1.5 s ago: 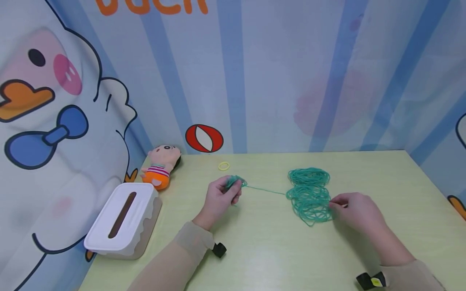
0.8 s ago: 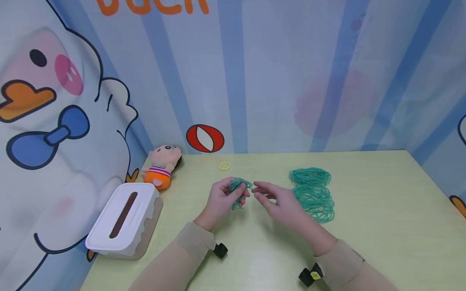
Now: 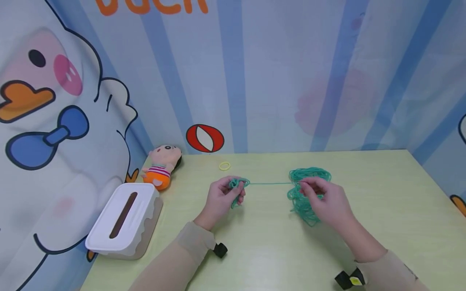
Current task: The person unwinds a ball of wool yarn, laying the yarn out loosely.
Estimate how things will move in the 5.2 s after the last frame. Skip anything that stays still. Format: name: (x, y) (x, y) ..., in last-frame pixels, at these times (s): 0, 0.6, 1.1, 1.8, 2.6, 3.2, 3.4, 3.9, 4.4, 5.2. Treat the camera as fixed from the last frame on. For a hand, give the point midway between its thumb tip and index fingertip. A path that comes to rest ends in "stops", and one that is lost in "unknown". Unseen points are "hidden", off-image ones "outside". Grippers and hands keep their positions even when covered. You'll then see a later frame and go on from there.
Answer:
right hand: (294, 182) (323, 192) (316, 201) (257, 191) (299, 183) (325, 194) (327, 200) (275, 192) (256, 193) (313, 180)

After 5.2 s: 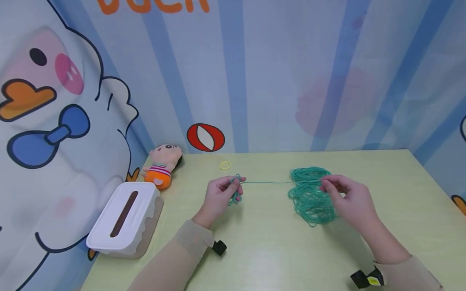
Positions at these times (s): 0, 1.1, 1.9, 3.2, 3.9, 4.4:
green wool yarn: (235, 187) (239, 192) (238, 189) (243, 194) (244, 193) (242, 182)
right hand: (314, 180) (294, 188) (272, 187) (323, 196) (262, 197) (285, 189)

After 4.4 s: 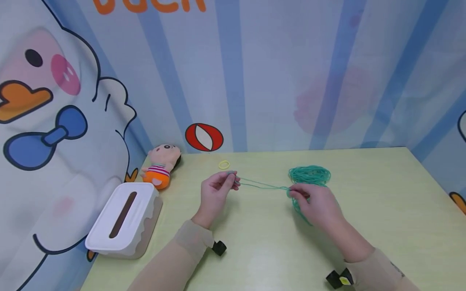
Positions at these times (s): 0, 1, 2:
left hand: (236, 173) (234, 173) (245, 180)
right hand: (284, 188) (316, 179) (281, 183)

